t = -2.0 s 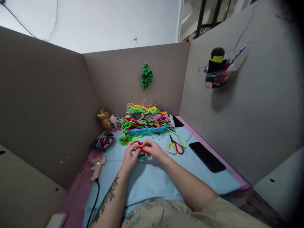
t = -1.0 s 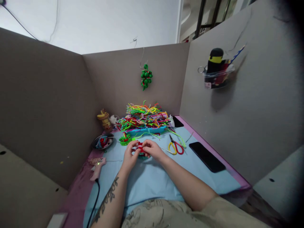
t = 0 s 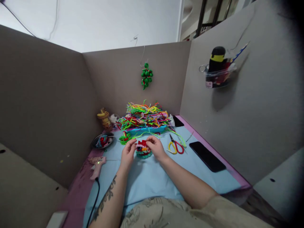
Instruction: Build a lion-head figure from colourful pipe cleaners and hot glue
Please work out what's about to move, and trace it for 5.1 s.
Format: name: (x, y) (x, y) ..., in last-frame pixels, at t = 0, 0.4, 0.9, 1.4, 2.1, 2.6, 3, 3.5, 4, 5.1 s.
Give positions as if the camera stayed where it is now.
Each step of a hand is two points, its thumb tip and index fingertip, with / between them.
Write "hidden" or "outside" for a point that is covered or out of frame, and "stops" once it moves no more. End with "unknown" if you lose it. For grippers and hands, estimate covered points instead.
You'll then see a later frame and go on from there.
left hand: (135, 144)/(136, 141) (134, 145)/(132, 147) (139, 147)/(140, 146) (139, 147)/(139, 149) (137, 145)/(139, 146) (135, 144)/(137, 145) (134, 144)/(135, 148) (140, 146)/(140, 148) (138, 147)/(139, 149) (137, 145)/(137, 147)
right hand: (146, 143)/(147, 142) (146, 143)/(146, 142) (145, 145)/(144, 145) (144, 148)/(142, 148) (144, 146)/(143, 146) (145, 146)/(144, 146) (145, 146)/(143, 146) (144, 147)/(143, 147) (143, 147)/(142, 145) (142, 146)/(142, 149)

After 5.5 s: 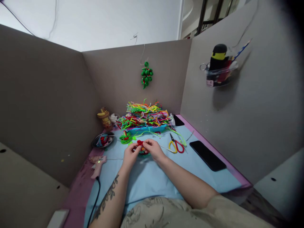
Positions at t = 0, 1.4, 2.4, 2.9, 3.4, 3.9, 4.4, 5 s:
right hand: (143, 143)/(143, 145) (143, 144)/(144, 146) (144, 144)/(146, 148) (146, 143)/(147, 148) (146, 140)/(144, 140) (146, 142)/(145, 145) (148, 139)/(147, 141) (148, 138)/(147, 140)

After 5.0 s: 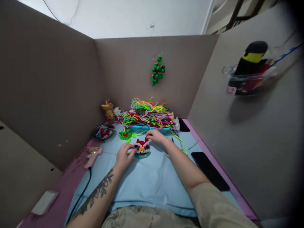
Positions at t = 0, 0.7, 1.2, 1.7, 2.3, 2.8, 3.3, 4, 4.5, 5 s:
left hand: (135, 149)/(135, 149) (145, 154)/(146, 153) (144, 155)/(146, 153) (144, 154)/(147, 150) (143, 154)/(146, 150) (139, 151)/(139, 144) (129, 145)/(129, 140) (128, 145)/(128, 138) (129, 146)/(134, 142) (130, 145)/(131, 139)
right hand: (147, 138)/(145, 139) (147, 141)/(146, 143) (146, 142)/(146, 143) (149, 149)/(141, 137) (146, 146)/(143, 142) (149, 145)/(142, 138) (151, 137)/(146, 135) (151, 152)/(147, 142) (149, 153)/(146, 143) (149, 149)/(145, 146)

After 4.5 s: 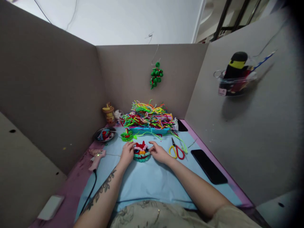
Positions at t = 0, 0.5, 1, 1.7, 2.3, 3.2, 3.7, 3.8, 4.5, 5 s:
left hand: (132, 147)/(137, 143) (133, 146)/(133, 140) (140, 151)/(140, 144) (145, 153)/(148, 148) (145, 153)/(149, 147) (135, 146)/(135, 141) (139, 149)/(139, 143) (139, 149)/(139, 144) (142, 151)/(141, 141) (141, 151)/(141, 143)
right hand: (152, 153)/(148, 143) (152, 149)/(148, 147) (147, 140)/(145, 139) (145, 141)/(144, 144) (145, 143)/(145, 145) (148, 140)/(144, 139) (152, 146)/(146, 139) (151, 147)/(146, 139) (151, 150)/(142, 142) (151, 150)/(142, 143)

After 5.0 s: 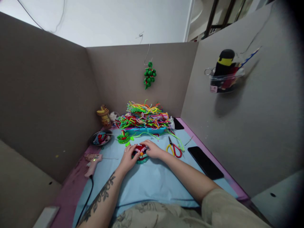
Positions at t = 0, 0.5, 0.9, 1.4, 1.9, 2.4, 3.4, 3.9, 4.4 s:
long red pipe cleaner: hidden hidden hidden hidden hidden hidden hidden (175, 105) (129, 161)
left hand: (139, 153)/(138, 145) (141, 160)/(135, 141) (138, 155)/(132, 140) (138, 153)/(132, 141) (138, 153)/(133, 142) (136, 151)/(132, 142) (136, 151)/(132, 143) (135, 151)/(133, 143) (131, 148)/(135, 150)
right hand: (148, 151)/(139, 145) (150, 149)/(143, 140) (149, 145)/(144, 139) (159, 139)/(157, 137) (159, 139)/(156, 136) (164, 136)/(159, 132) (163, 120)/(161, 118) (176, 109)/(174, 104) (137, 169)/(129, 170)

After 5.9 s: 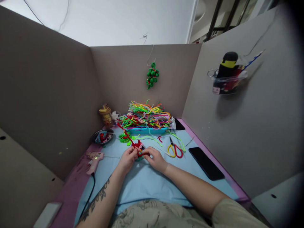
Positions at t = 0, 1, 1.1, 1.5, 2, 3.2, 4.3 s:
long red pipe cleaner: (131, 140) (151, 141) (150, 140) (155, 141) (159, 139) (148, 137) (151, 143)
left hand: (138, 149)/(138, 152) (146, 157)/(144, 159) (147, 156)/(144, 159) (146, 158)/(144, 162) (145, 154)/(142, 157) (143, 153)/(141, 156) (143, 160)/(142, 162)
right hand: (144, 156)/(142, 155) (146, 153)/(145, 155) (146, 153)/(145, 155) (144, 155)/(142, 152) (146, 149)/(147, 152) (147, 152)/(147, 153) (146, 154)/(142, 155)

